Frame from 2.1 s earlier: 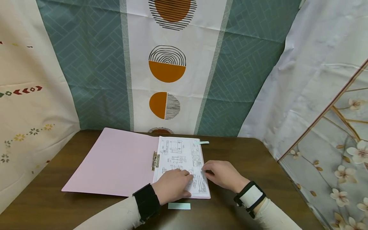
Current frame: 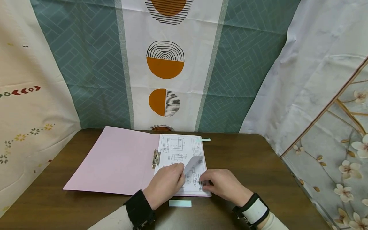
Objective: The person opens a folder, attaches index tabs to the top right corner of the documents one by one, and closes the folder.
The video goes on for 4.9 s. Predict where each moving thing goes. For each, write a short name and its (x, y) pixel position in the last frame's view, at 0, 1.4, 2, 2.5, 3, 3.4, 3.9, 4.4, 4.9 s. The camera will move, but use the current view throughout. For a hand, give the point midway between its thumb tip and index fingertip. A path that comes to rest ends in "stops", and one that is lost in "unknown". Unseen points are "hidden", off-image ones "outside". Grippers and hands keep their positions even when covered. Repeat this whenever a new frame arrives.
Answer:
white technical drawing sheet: (180, 159) (151, 152) (145, 154) (137, 156) (134, 159) (135, 159) (138, 157) stops
left hand: (180, 175) (136, 169) (137, 174) (152, 167) (159, 168) (159, 169) (166, 170) (175, 195) (174, 207)

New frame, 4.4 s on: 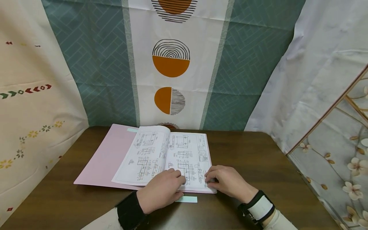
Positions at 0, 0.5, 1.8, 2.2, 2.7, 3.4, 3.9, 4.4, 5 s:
pad of mint green index tabs: (187, 199) (187, 199) (188, 200) (188, 199) (190, 200) (189, 171) (187, 163) stops
left hand: (181, 191) (180, 202) (180, 202) (180, 201) (181, 202) (180, 173) (179, 167) stops
right hand: (206, 186) (206, 186) (206, 186) (206, 186) (206, 186) (204, 182) (196, 166) (192, 165) (192, 166)

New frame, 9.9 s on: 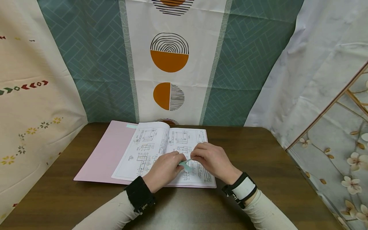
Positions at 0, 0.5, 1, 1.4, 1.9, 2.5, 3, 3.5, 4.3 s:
pad of mint green index tabs: (185, 166) (185, 164) (186, 166) (187, 182) (187, 195) (183, 194) stops
mint green index tab: (186, 161) (191, 156) (192, 152) (192, 151) (191, 151) (193, 151) (200, 145) (204, 140) (204, 133)
left hand: (183, 166) (181, 165) (179, 165) (178, 180) (177, 191) (179, 185) (176, 167) stops
right hand: (190, 159) (194, 156) (198, 152) (198, 152) (198, 153) (199, 152) (204, 145) (207, 139) (205, 132)

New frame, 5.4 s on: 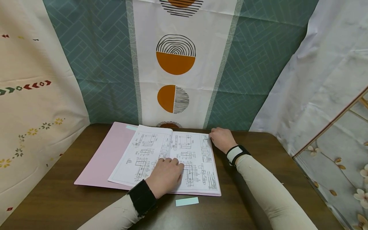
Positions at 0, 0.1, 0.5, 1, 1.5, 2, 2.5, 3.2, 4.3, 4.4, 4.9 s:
left hand: (180, 172) (180, 172) (180, 172) (181, 172) (200, 151) (207, 148) (206, 144) (206, 146) (192, 173) (190, 178) (189, 188)
right hand: (209, 138) (209, 139) (210, 139) (210, 141) (210, 141) (210, 141) (210, 141) (210, 141) (210, 153) (210, 155) (212, 169)

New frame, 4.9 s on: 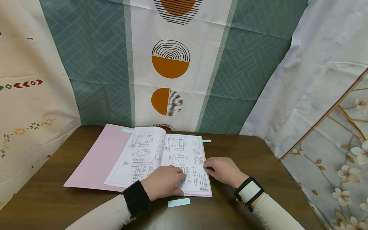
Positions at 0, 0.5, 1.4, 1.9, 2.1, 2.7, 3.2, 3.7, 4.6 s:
white technical drawing sheet: (183, 162) (185, 162) (186, 160) (186, 159) (182, 153) (167, 146) (153, 147) (141, 156) (138, 155)
mint green index tab: (205, 141) (205, 141) (205, 141) (208, 139) (200, 129) (168, 109) (139, 120) (128, 130) (128, 130)
left hand: (182, 189) (181, 189) (181, 179) (173, 174) (167, 170) (150, 170) (146, 167) (167, 168) (167, 174)
right hand: (204, 171) (206, 178) (208, 171) (201, 181) (200, 181) (199, 180) stops

